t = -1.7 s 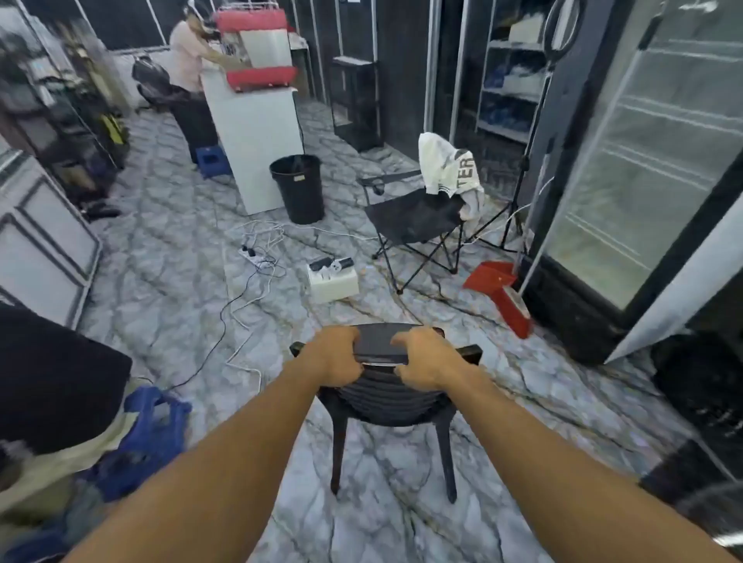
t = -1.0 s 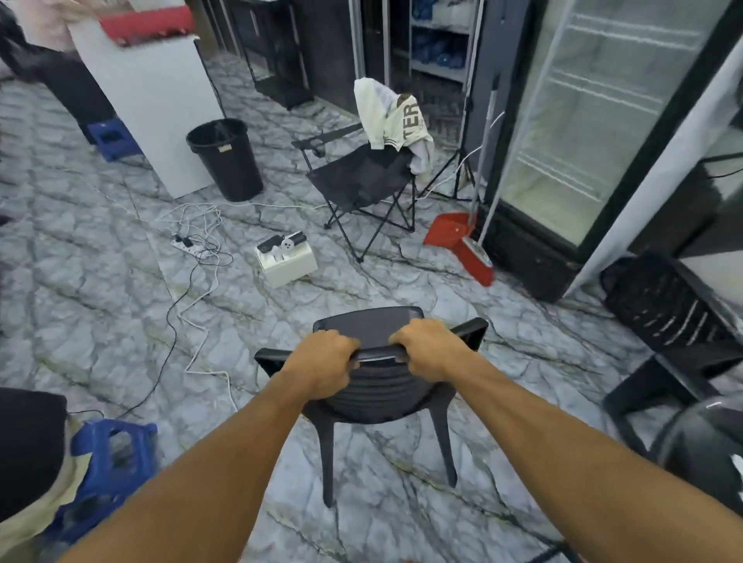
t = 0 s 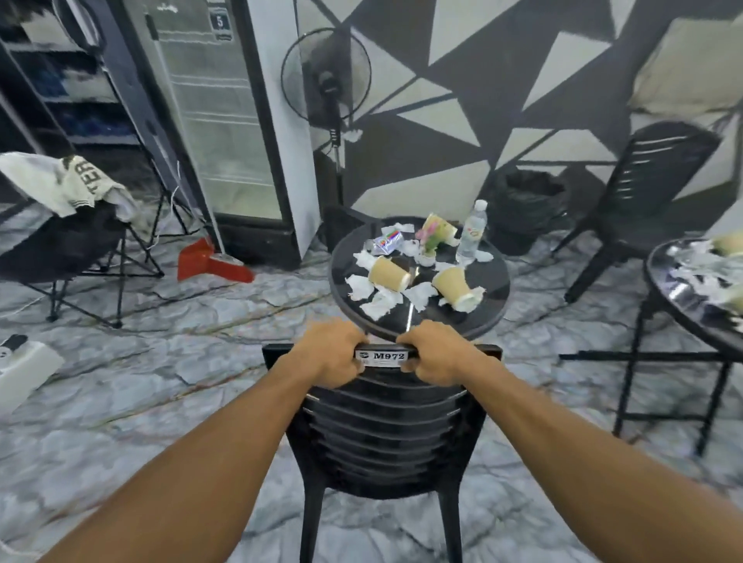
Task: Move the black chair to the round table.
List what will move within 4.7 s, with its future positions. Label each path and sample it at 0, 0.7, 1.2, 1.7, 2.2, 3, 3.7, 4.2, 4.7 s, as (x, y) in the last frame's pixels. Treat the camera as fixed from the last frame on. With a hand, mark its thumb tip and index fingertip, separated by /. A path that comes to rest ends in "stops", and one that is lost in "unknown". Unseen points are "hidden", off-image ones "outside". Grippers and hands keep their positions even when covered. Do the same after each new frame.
black plastic chair: (383, 435) (414, 432) (410, 442) (408, 436) (403, 422) stops
left hand: (363, 359)/(359, 360) (410, 438)/(413, 439) (398, 498)/(402, 492) (402, 472)/(403, 476) (532, 453)/(506, 432) (660, 329)/(649, 315) (580, 214)/(571, 211) (530, 169)/(524, 169) (473, 149)/(467, 149)
right hand: (403, 363)/(402, 358) (470, 441)/(473, 444) (475, 494)/(466, 490) (469, 480)/(466, 480) (579, 490)/(554, 445) (729, 349)/(708, 329) (614, 213)/(602, 206) (543, 165)/(532, 162) (488, 139)/(479, 139)

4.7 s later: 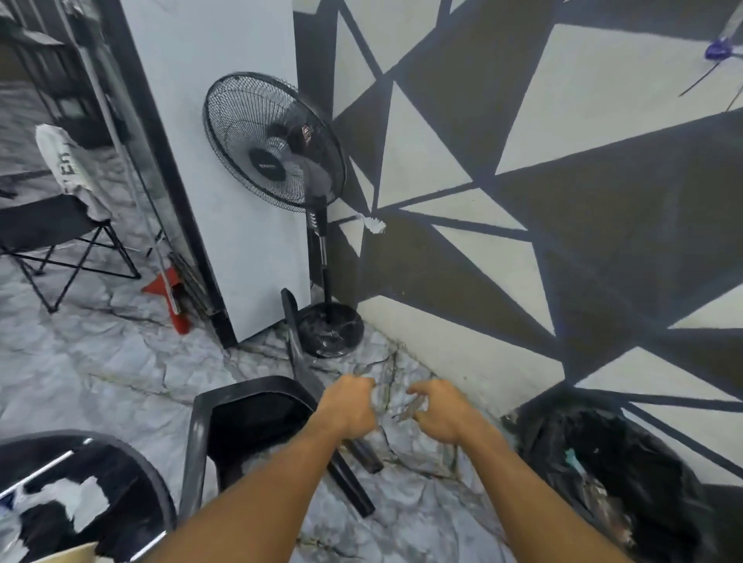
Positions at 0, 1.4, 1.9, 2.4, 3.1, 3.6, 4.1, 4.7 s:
black plastic chair: (273, 412) (270, 374) (279, 388) (267, 371) (283, 376) (288, 326) (298, 314) (301, 330)
left hand: (366, 411)/(369, 396) (299, 330)/(284, 335) (297, 340)/(296, 337) (278, 337)/(274, 336) (310, 379)/(301, 382) (297, 356)/(291, 354) (304, 300)/(299, 300) (334, 328)/(329, 327)
right hand: (416, 412)/(409, 392) (302, 321)/(291, 324) (297, 328)/(293, 329) (276, 320)/(272, 319) (306, 289)/(308, 290) (274, 259)/(285, 252) (305, 290)/(308, 282) (297, 279)/(299, 293)

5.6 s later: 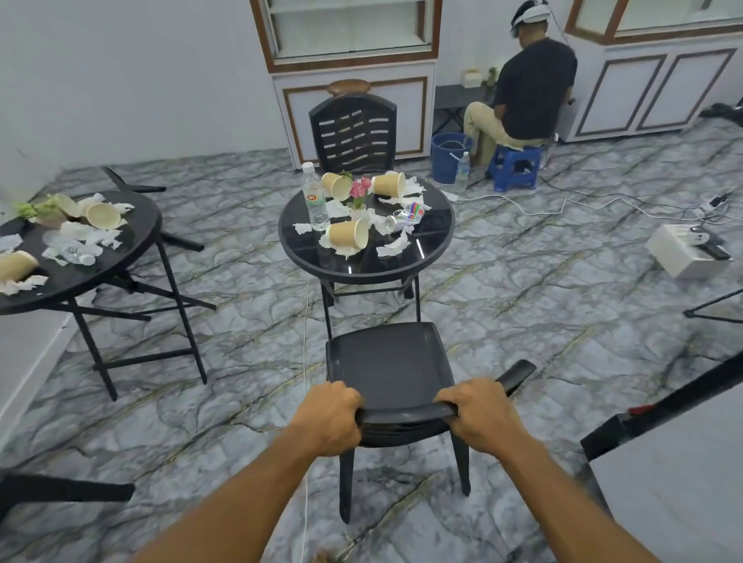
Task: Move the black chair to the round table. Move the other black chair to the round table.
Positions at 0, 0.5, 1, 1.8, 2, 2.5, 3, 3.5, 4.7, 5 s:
black plastic chair: (392, 389) (388, 385) (374, 393) stops
black plastic chair: (130, 188) (130, 188) (130, 188) (130, 188) (130, 188) (130, 188) (130, 188) (130, 188) (130, 188) (103, 208)
left hand: (347, 422)/(346, 420) (356, 420)/(336, 417) (219, 365)/(215, 331) (162, 225)/(162, 214) (172, 193)/(171, 186) (175, 126)/(174, 121) (191, 100)/(190, 96) (181, 85)/(178, 83) (96, 104)/(96, 107) (90, 126)/(90, 129)
right hand: (453, 413)/(449, 413) (419, 416)/(423, 409) (262, 343)/(270, 345) (188, 213)/(194, 216) (193, 182)/(197, 184) (187, 115)/(189, 118) (201, 93)/(203, 95) (189, 75)/(190, 78) (99, 96)/(99, 101) (93, 119)/(95, 124)

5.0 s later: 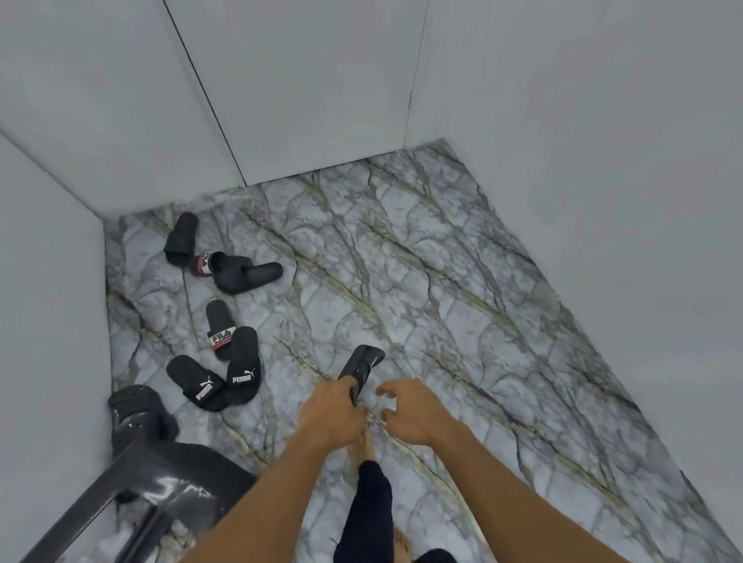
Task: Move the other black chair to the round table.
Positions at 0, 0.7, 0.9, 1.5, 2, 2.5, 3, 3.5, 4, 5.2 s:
black plastic chair: (209, 488) (210, 501) (218, 509) outside outside outside outside outside outside outside
left hand: (361, 406)/(357, 399) (369, 353)/(363, 349) (346, 351)/(343, 349) (127, 537)/(119, 543) outside unknown
right hand: (385, 413)/(383, 405) (381, 359)/(376, 339) (374, 354)/(364, 328) (260, 404)/(234, 427) outside unknown

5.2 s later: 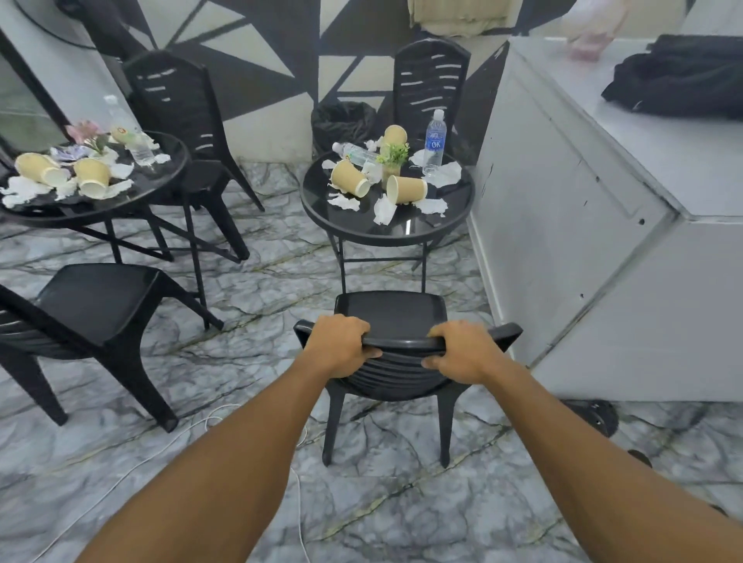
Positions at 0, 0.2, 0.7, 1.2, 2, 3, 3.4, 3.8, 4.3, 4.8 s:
black plastic chair: (391, 346) (389, 339) (371, 268) stops
black plastic chair: (427, 95) (427, 95) (427, 95) (427, 95) (427, 95) (427, 95) (423, 101) (420, 116) (402, 130) (380, 144)
left hand: (382, 348)/(358, 346) (372, 370)/(354, 351) (229, 272)/(229, 251) (194, 177)/(202, 166) (257, 77)/(264, 74) (376, 26)/(385, 27) (413, 36)/(429, 34) (425, 40)/(441, 35) (397, 45)/(404, 33) (372, 45)/(378, 34)
right hand: (420, 361)/(430, 354) (379, 358)/(395, 338) (253, 248)/(262, 244) (217, 169)/(225, 165) (271, 74)/(276, 75) (382, 26)/(393, 31) (400, 36)/(419, 43) (396, 45)/(405, 47) (381, 46)/(377, 47) (350, 46)/(346, 48)

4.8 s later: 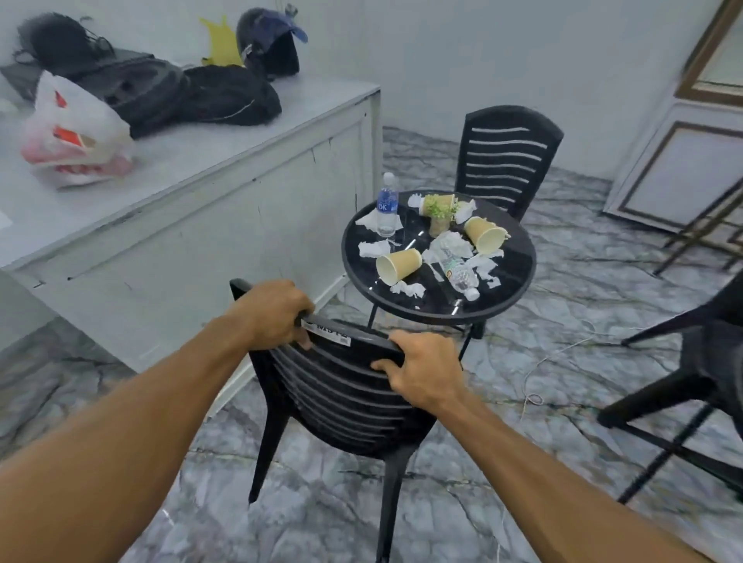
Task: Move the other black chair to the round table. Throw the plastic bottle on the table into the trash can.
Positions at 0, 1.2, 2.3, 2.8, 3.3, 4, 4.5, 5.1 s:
black plastic chair: (342, 395) (351, 409) (333, 397) stops
empty clear plastic bottle: (457, 270) (457, 270) (457, 270) (457, 270) (457, 270) (441, 230) (318, 261) outside
left hand: (313, 344)/(296, 325) (232, 418)/(239, 424) (418, 362)/(411, 348) (472, 297)/(461, 279) (477, 255)/(459, 243) (464, 233)/(440, 212) (350, 259)/(308, 241) outside
right hand: (372, 362)/(393, 353) (316, 458)/(333, 457) (490, 373)/(491, 378) (511, 289)/(509, 285) (502, 254)/(497, 250) (476, 237)/(466, 237) (363, 258)/(340, 256) outside

